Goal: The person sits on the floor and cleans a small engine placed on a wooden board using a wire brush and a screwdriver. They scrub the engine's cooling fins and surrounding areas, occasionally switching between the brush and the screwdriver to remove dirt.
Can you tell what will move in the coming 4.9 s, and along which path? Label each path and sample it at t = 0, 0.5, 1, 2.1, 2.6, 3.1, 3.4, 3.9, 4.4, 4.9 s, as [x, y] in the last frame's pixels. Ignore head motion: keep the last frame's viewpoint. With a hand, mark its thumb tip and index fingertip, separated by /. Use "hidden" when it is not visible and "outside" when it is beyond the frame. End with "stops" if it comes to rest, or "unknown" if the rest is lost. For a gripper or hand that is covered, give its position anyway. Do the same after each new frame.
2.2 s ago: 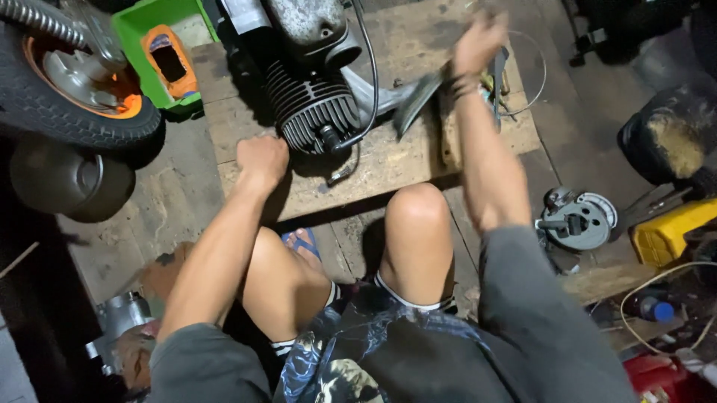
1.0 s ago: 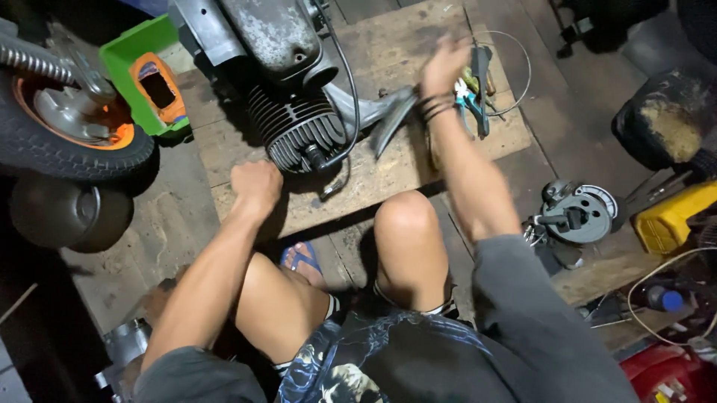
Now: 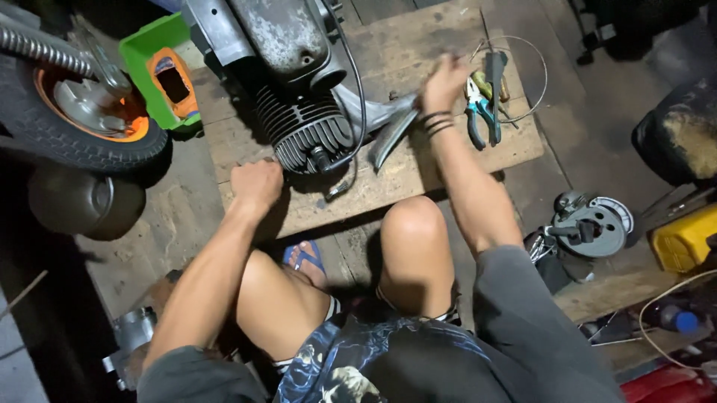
wire brush with red handle: [408, 119] [403, 123] [425, 111] hidden hidden hidden [491, 175] [393, 182] [373, 143] [368, 142]
left hand: [268, 174]/[272, 182] [263, 176]/[267, 180] [269, 175]/[271, 184] [259, 204]/[256, 205] [288, 243]/[270, 233] [282, 256]/[267, 239] [274, 249]/[262, 228] [278, 187]/[266, 167] [282, 181]/[278, 176] [280, 182]/[278, 176]
right hand: [447, 56]/[439, 68] [432, 58]/[428, 53] [486, 44]/[482, 41] unknown

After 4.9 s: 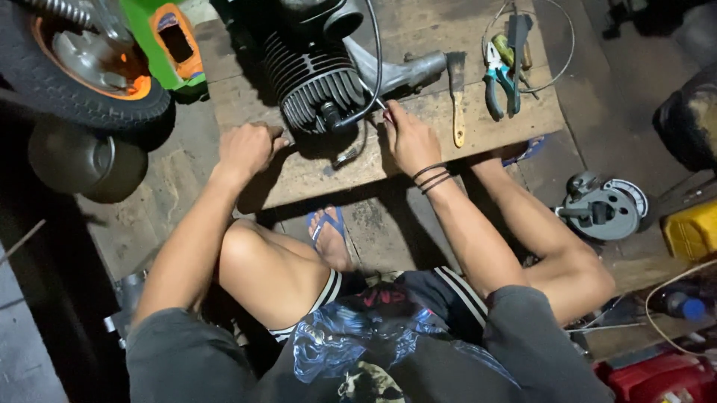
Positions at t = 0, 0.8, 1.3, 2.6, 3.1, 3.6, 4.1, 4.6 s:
wire brush with red handle: [376, 101] [385, 101] [376, 104] [376, 112] [380, 115] [393, 122] [394, 131] [387, 113]
left hand: [282, 143]/[279, 137] [287, 141]/[275, 142] stops
right hand: [386, 123]/[388, 104] [392, 126]/[392, 108] [391, 134]/[389, 111] [381, 138]/[381, 119] [386, 147]/[389, 130] [407, 159]/[410, 138] [407, 167]/[410, 147] [389, 143]/[393, 126]

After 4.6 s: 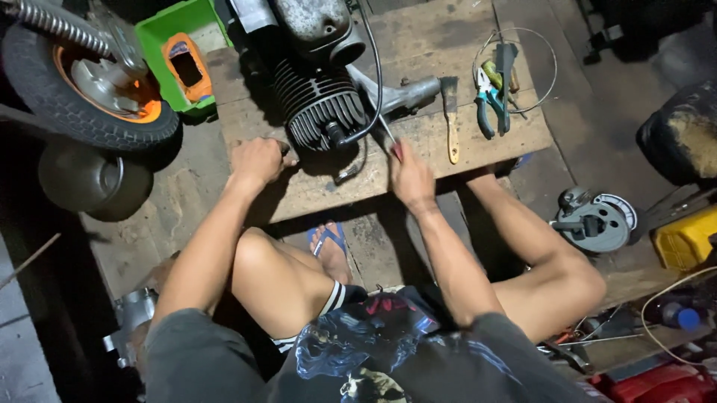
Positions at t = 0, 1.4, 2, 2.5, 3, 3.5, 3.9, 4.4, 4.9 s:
wire brush with red handle: [387, 130] [378, 118] [389, 148] [388, 139] [384, 127] [382, 123] [384, 124] [379, 126] [374, 123]
right hand: [388, 158]/[392, 142] [382, 142]/[385, 123] [394, 178]/[398, 171] [390, 166]/[395, 150] [385, 152]/[390, 138] [383, 147]/[389, 130] [385, 149]/[390, 134] [381, 150]/[385, 136] [379, 153]/[381, 139]

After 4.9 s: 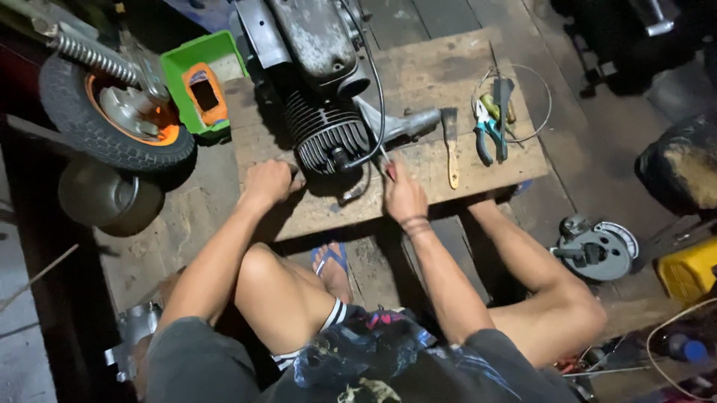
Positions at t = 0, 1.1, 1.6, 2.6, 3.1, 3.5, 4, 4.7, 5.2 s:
wire brush with red handle: [382, 150] [409, 125] [397, 114] [379, 102] [389, 109] [379, 104] [391, 113] [391, 135] [388, 127]
right hand: [386, 178]/[388, 165] [420, 157]/[417, 136] [398, 139]/[402, 123] [381, 123]/[384, 107] [386, 134]/[392, 114] [382, 135]/[385, 116] [388, 137]/[391, 118] [396, 173]/[393, 143] [388, 164]/[390, 141]

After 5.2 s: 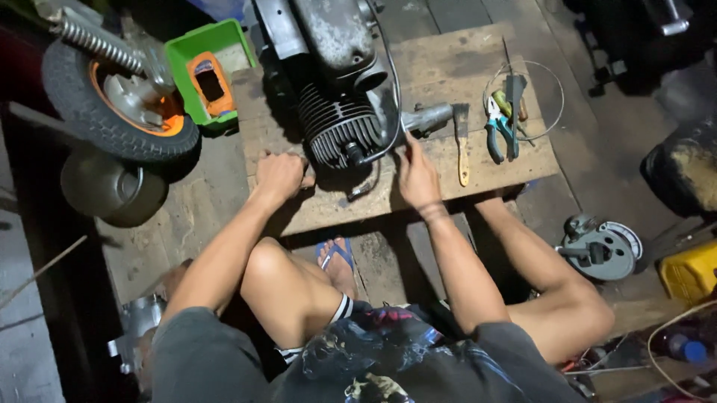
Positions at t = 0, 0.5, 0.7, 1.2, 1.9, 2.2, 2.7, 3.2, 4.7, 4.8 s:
wire brush with red handle: [402, 123] [404, 126] [384, 108] [385, 111] [404, 136] [395, 125] [401, 129] [404, 109] [526, 120] [526, 126]
left hand: [311, 177]/[297, 172] [310, 180]/[296, 173] [309, 181]/[297, 175] [308, 180]/[300, 174] [311, 181]/[297, 172] [311, 182]/[292, 171] [307, 181]/[293, 172] [313, 180]/[295, 174] [291, 215]/[270, 227] [279, 215]/[301, 187]
right hand: [400, 161]/[403, 137] [407, 167]/[408, 140] [390, 156]/[390, 118] [384, 157]/[390, 120] [402, 168]/[406, 153] [392, 163]/[397, 133] [397, 157]/[403, 132] [402, 142]/[404, 114] [542, 133]/[568, 120] [550, 139]/[573, 126]

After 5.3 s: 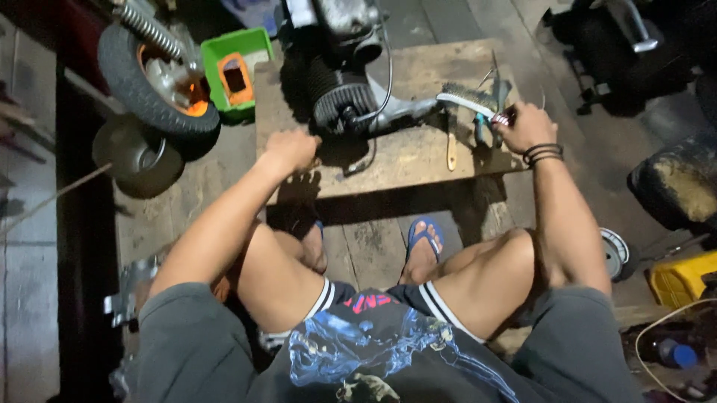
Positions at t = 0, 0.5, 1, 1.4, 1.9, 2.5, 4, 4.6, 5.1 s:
wire brush with red handle: [476, 107] [478, 71] [396, 87] stops
small paintbrush with wooden handle: [451, 137] [451, 137] [451, 137] [451, 137] [451, 137] [451, 137] [449, 134] [453, 134] [463, 122]
left hand: [316, 155]/[315, 149] [319, 163]/[313, 154] [314, 149]/[306, 137] [318, 173]/[316, 167] [373, 202]/[366, 189] [387, 174]/[393, 168] [404, 166]/[406, 142] [385, 171]/[393, 143] [381, 173]/[387, 149]
right hand: [497, 126]/[511, 114] [487, 102]/[499, 91] [416, 104]/[422, 92] [435, 93]/[445, 93] [507, 115]/[508, 116] [521, 125]/[526, 126] [441, 142]/[457, 141] [454, 134]/[466, 133] [468, 125]/[477, 120]

